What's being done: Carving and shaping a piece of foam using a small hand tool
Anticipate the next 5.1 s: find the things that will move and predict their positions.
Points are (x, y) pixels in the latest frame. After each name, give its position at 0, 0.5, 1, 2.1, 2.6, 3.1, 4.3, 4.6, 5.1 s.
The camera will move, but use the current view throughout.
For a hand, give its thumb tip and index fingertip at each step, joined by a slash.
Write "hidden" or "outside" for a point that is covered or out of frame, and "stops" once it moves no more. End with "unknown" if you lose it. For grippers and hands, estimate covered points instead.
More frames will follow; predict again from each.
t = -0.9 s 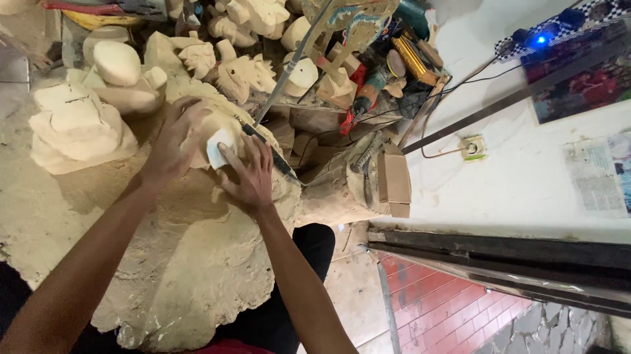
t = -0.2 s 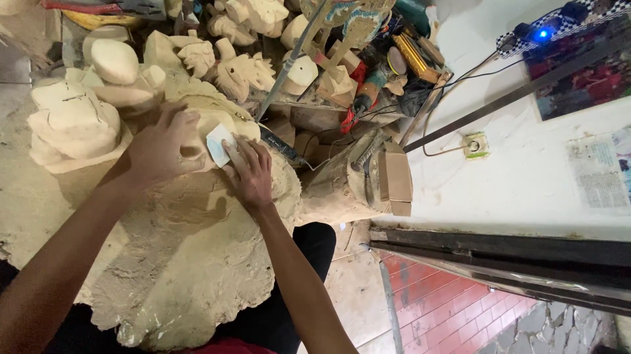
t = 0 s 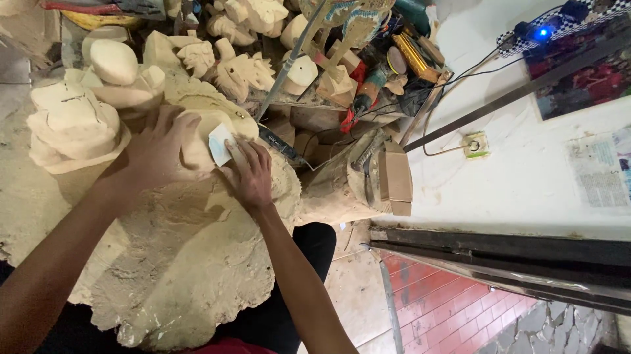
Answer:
rounded cream foam block: (205, 141) (202, 141) (206, 147) (214, 153) (213, 153) (207, 151) (203, 148) stops
small pale sandpaper piece: (221, 144) (222, 145) (225, 152) (222, 144) hidden hidden (211, 164) (215, 161) (223, 157)
left hand: (208, 175)/(198, 117) (204, 184)/(192, 118) (211, 143)/(194, 109) (218, 182)/(210, 124) (227, 183)/(201, 108) (222, 185)/(195, 111) (215, 179)/(191, 111) (222, 181)/(190, 113) (223, 175)/(190, 113)
right hand: (218, 165)/(227, 142) (226, 163)/(231, 145) (219, 170)/(230, 148) (228, 160)/(223, 145) (223, 144)/(215, 136) (202, 143)/(194, 135) (219, 181)/(214, 174) (220, 172)/(215, 160) (206, 153)/(197, 147)

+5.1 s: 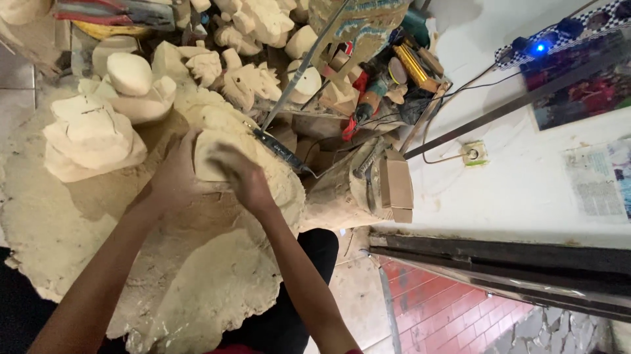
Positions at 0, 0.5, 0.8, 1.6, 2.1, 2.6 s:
rounded cream foam block: (211, 155) (213, 157) (213, 157) (204, 165) (208, 165) (206, 173)
small pale sandpaper piece: (231, 165) (241, 160) (235, 159) (216, 157) hidden hidden
left hand: (233, 184)/(201, 123) (234, 187)/(203, 120) (226, 191)/(211, 113) (219, 183)/(221, 128) (228, 184)/(217, 114) (227, 188)/(214, 107)
right hand: (216, 162)/(208, 156) (235, 159)/(240, 143) (232, 158)/(229, 141) (223, 167)/(213, 154) (219, 166)/(207, 155) (212, 161)/(204, 171)

